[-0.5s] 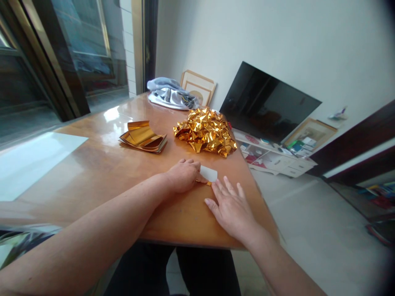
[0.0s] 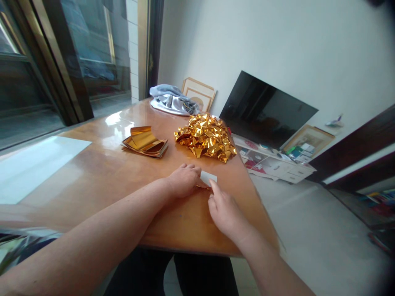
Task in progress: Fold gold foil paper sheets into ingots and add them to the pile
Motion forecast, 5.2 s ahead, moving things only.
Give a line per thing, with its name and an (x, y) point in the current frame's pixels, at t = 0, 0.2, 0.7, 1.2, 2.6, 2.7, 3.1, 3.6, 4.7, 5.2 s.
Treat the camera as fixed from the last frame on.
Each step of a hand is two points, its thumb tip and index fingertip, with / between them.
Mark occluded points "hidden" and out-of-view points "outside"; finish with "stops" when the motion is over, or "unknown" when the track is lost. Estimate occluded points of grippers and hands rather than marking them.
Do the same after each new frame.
gold foil sheet with white backing: (207, 179) (206, 179) (203, 180) (202, 178) (201, 178) (201, 178) (204, 180) (204, 179) (207, 177) (209, 168)
left hand: (203, 186)/(208, 189) (198, 182)/(203, 183) (188, 180)/(193, 184) (188, 181)/(193, 184) (191, 183)/(193, 184) (191, 183)/(193, 184) (191, 182)/(192, 183) (190, 181)/(193, 183) (195, 174)/(196, 174) (210, 172)/(206, 178)
right hand: (214, 197)/(211, 181) (212, 201)/(207, 185) (210, 199)/(202, 186) (205, 194)/(201, 193) (207, 195)/(197, 190) (209, 195)/(199, 191) (220, 200)/(210, 193) (229, 201)/(218, 197) (215, 184)/(217, 186) (209, 179)/(210, 181)

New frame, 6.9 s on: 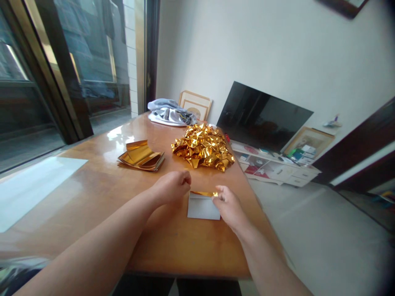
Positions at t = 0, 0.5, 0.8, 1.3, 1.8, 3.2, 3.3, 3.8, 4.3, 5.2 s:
gold foil sheet with white backing: (203, 206) (206, 193) (208, 189) (205, 192) (206, 194) (207, 199) (206, 201) (205, 200) (206, 209) (206, 211)
left hand: (186, 185)/(189, 187) (199, 190)/(198, 186) (200, 190)/(199, 187) (203, 192)/(203, 190) (205, 193)/(204, 192) (203, 182)/(199, 189) (203, 186)/(199, 189) (200, 189)/(197, 189) (193, 197)/(199, 197) (197, 202)/(193, 208)
right hand: (213, 197)/(215, 188) (221, 192)/(223, 187) (222, 193)/(222, 184) (212, 189)/(211, 187) (209, 187)/(211, 190) (217, 188)/(219, 185) (218, 188)/(219, 185) (221, 190)/(222, 189) (218, 197)/(218, 192) (224, 207)/(218, 206)

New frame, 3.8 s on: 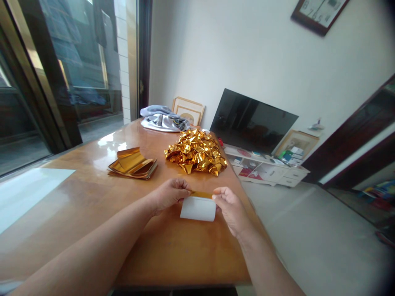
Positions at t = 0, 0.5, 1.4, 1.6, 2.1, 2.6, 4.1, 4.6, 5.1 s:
gold foil sheet with white backing: (199, 206) (199, 215) (199, 217) (198, 217) (201, 216) (203, 213) (201, 207) stops
left hand: (193, 195)/(190, 195) (186, 203)/(192, 204) (191, 209)/(187, 215) (190, 210)/(188, 216) (193, 224)/(193, 214) (197, 221)/(196, 214) (191, 203)/(191, 204) (192, 203)/(192, 203) (189, 204)/(188, 201)
right hand: (214, 195)/(215, 194) (211, 203)/(212, 198) (217, 212)/(211, 212) (212, 224)/(207, 219) (213, 230)/(208, 227) (215, 226)/(211, 220) (205, 221)/(204, 209) stops

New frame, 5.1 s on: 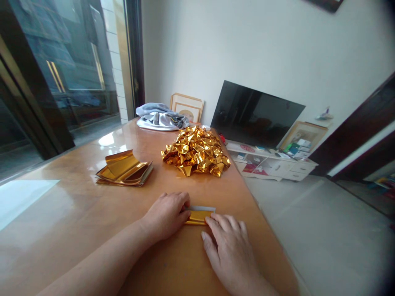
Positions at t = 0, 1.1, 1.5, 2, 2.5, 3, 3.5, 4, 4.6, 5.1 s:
left hand: (187, 213)/(187, 210) (184, 207)/(184, 206) (183, 214)/(184, 209) (180, 214)/(184, 210) (182, 212)/(185, 215) (191, 209)/(184, 214) (188, 213)/(184, 214) (190, 214)/(192, 220) (189, 214)/(192, 221) (197, 212)/(193, 216)
right hand: (208, 233)/(205, 220) (202, 235)/(203, 218) (203, 235)/(203, 218) (203, 236)/(203, 218) (203, 235)/(203, 218) (203, 236)/(203, 219) (203, 235)/(204, 218) (202, 235)/(203, 217) (202, 244)/(206, 219) (193, 255)/(205, 219)

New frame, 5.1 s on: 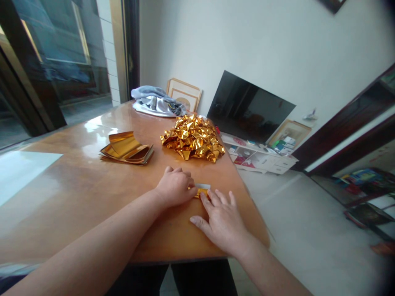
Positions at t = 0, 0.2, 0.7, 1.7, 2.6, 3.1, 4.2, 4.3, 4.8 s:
left hand: (196, 188)/(192, 192) (198, 190)/(192, 190) (195, 192)/(192, 191) (187, 191)/(192, 195) (186, 192)/(192, 196) (185, 193)/(193, 195) (188, 191)/(190, 195) (189, 191)/(190, 194) (187, 189)/(190, 182)
right hand: (193, 218)/(202, 194) (193, 217)/(202, 193) (201, 219)/(207, 195) (208, 208)/(198, 197) (201, 208)/(196, 206) (200, 208)/(190, 199) (207, 205)/(197, 199) (208, 199)/(200, 195) (206, 194)/(204, 191)

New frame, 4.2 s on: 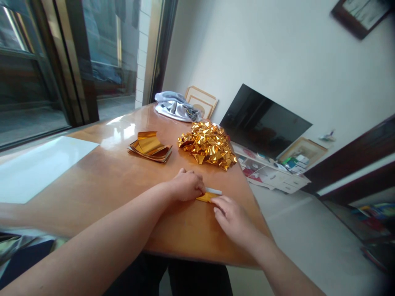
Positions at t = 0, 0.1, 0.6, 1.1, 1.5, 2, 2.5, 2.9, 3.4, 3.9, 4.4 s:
left hand: (202, 193)/(203, 197) (202, 193)/(203, 197) (200, 191)/(203, 185) (199, 190)/(198, 189) (199, 189)/(199, 189) (201, 194)/(207, 191) (205, 193)/(204, 193) (200, 191)/(204, 189) (204, 189)/(204, 183) (205, 191)/(203, 186) (199, 192)/(202, 187)
right hand: (219, 209)/(210, 202) (220, 204)/(213, 199) (218, 199)/(216, 196) (220, 194)/(219, 194) (221, 195)/(221, 196) (224, 201)/(223, 201) (223, 187)/(223, 182) (218, 186)/(220, 179) (222, 188)/(223, 179) (207, 199)/(204, 200) (207, 200)/(203, 202)

